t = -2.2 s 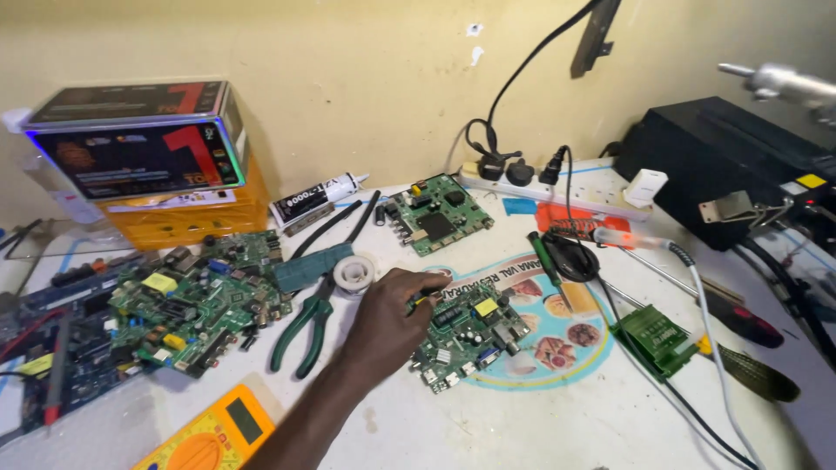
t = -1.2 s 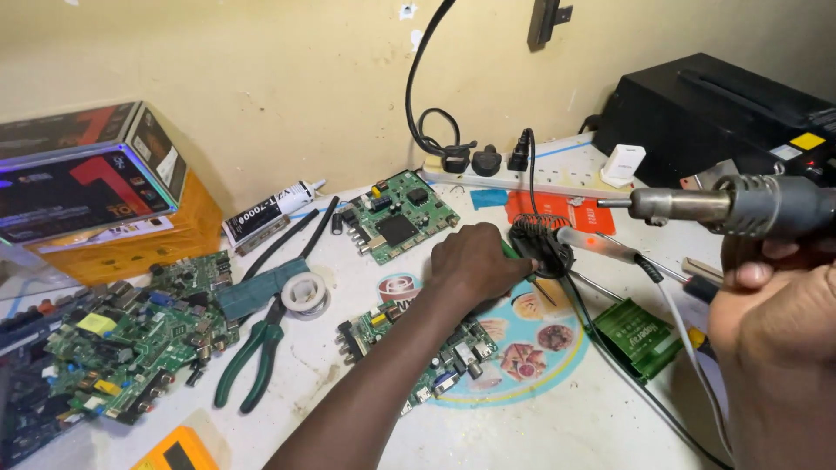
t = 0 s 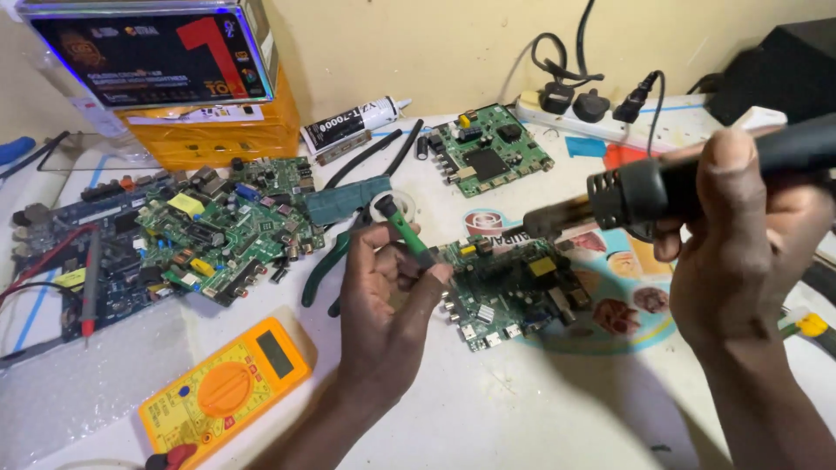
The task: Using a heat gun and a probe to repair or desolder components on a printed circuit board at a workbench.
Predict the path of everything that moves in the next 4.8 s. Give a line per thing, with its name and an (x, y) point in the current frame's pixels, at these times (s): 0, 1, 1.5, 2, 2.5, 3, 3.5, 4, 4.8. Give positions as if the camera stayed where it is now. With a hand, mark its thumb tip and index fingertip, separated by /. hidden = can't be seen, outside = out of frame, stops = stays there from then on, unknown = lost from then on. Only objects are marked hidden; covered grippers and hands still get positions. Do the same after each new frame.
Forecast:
black hot-air gun with metal nozzle: (673, 185) (728, 184) (729, 236) (661, 229) (650, 238) (634, 246) (639, 254) (644, 246) (643, 247)
green-handled screwdriver: (418, 248) (435, 324) (474, 371) (413, 306) (432, 316) (442, 323) (441, 321) (441, 323) (419, 307)
green circuit board with yellow transformer: (507, 290) (499, 323) (487, 299) (490, 302) (490, 288) stops
left hand: (444, 269)/(414, 245) (415, 331)/(451, 317) (473, 369)/(468, 359) (435, 282)/(473, 291) (462, 311)/(462, 310) (471, 320)/(472, 321) (469, 319)/(468, 319) (471, 324)/(471, 321) (450, 296)/(469, 284)
right hand: (726, 143)/(683, 170) (788, 145)/(709, 178) (777, 187)/(748, 212) (659, 204)/(643, 233) (629, 216)/(628, 246) (615, 228)/(619, 254) (618, 230)/(631, 261) (622, 229)/(625, 253) (620, 222)/(641, 263)

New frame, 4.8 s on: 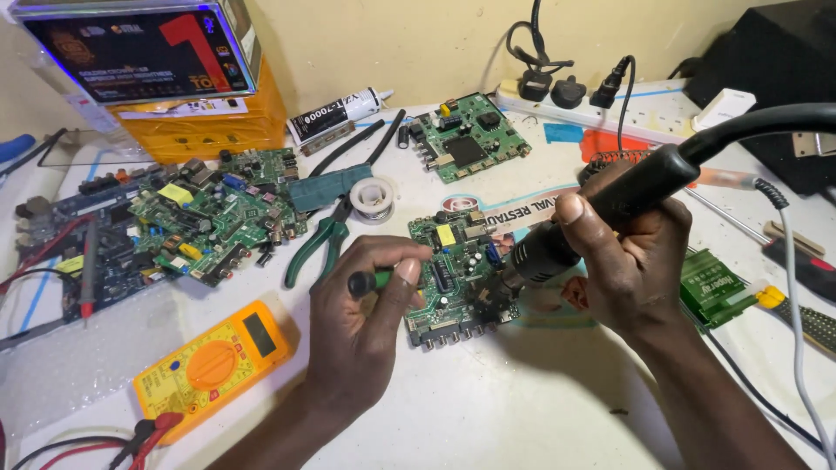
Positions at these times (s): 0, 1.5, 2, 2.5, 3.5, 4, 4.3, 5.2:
black hot-air gun with metal nozzle: (590, 219) (692, 288) (695, 273) (606, 233) (624, 205) (590, 208) (596, 224) (589, 231)
green-handled screwdriver: (389, 281) (581, 222) (587, 205) (526, 157) (386, 257) (423, 295) (425, 296) (432, 301)
left hand: (410, 266)/(430, 256) (666, 223)/(629, 244) (657, 193)/(618, 249) (585, 257)/(593, 212) (397, 266)/(412, 221) (445, 299)/(453, 282) (448, 303)/(453, 283) (454, 307)/(452, 295)

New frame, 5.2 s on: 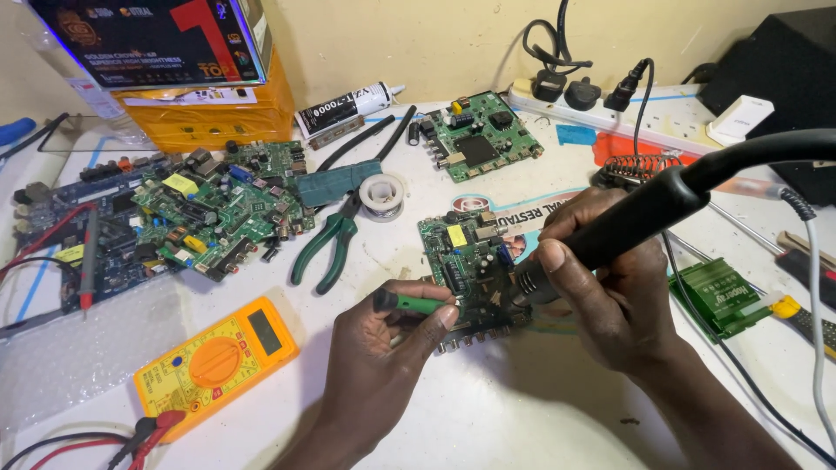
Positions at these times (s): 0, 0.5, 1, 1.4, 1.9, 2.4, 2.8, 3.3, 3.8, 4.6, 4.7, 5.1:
black hot-air gun with metal nozzle: (598, 239) (597, 238) (610, 224) (588, 147) (595, 177) (589, 179) (583, 181) stops
green-handled screwdriver: (428, 305) (431, 305) (449, 318) (427, 269) (420, 255) (418, 259) (425, 263) (421, 257) stops
green circuit board with yellow transformer: (469, 279) (469, 279) (469, 264) (467, 237) stops
left hand: (451, 313)/(450, 300) (449, 312)/(453, 297) (471, 318)/(483, 322) (430, 259)/(442, 269) (441, 257)/(438, 246) (438, 256)/(444, 248) (444, 261)/(449, 254) (441, 256)/(433, 251) (429, 254)/(429, 253) stops
right hand: (550, 246)/(551, 244) (549, 242)/(549, 244) (563, 225)/(562, 236) (550, 142)/(561, 166) (556, 174)/(555, 184) (544, 180)/(544, 189) (539, 183)/(541, 192) (537, 185)/(541, 197) stops

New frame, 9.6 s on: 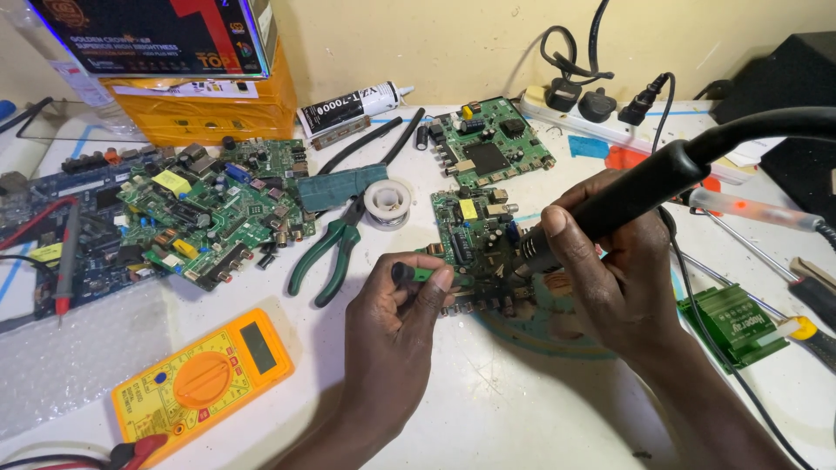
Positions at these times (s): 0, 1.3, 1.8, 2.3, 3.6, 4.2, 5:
black hot-air gun with metal nozzle: (605, 210) (603, 210) (602, 209) (603, 209) (606, 207) (614, 206) (677, 193)
green-handled screwdriver: (427, 274) (428, 274) (424, 274) (426, 274) (426, 274) (426, 275) (388, 290)
left hand: (445, 276)/(445, 275) (446, 276)/(446, 275) (440, 273)/(441, 271) (444, 274)/(445, 272) (444, 273)/(445, 272) (446, 276)/(447, 274) (393, 261)/(367, 223)
right hand: (551, 210)/(558, 223) (549, 211)/(556, 223) (551, 210)/(556, 220) (553, 209)/(557, 219) (552, 209)/(559, 219) (560, 205)/(563, 213) (628, 180)/(629, 191)

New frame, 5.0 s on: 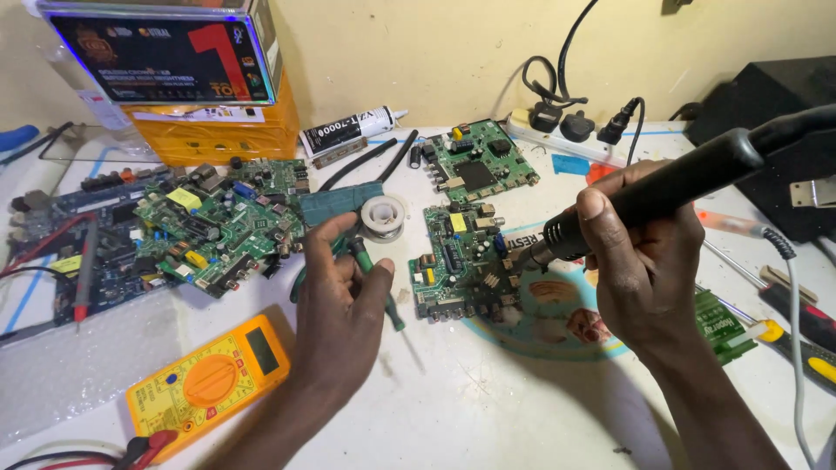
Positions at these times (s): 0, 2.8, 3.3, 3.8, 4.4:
black hot-air gun with metal nozzle: (634, 205) hidden outside outside outside
green-handled screwdriver: (384, 296) (389, 367) stops
green circuit board with yellow transformer: (466, 265) (443, 190) (446, 214) (453, 216) (442, 209)
left hand: (389, 269)/(366, 235) (427, 252)/(399, 197) (432, 267)/(407, 221) (430, 271)/(414, 222) (426, 263)/(406, 213)

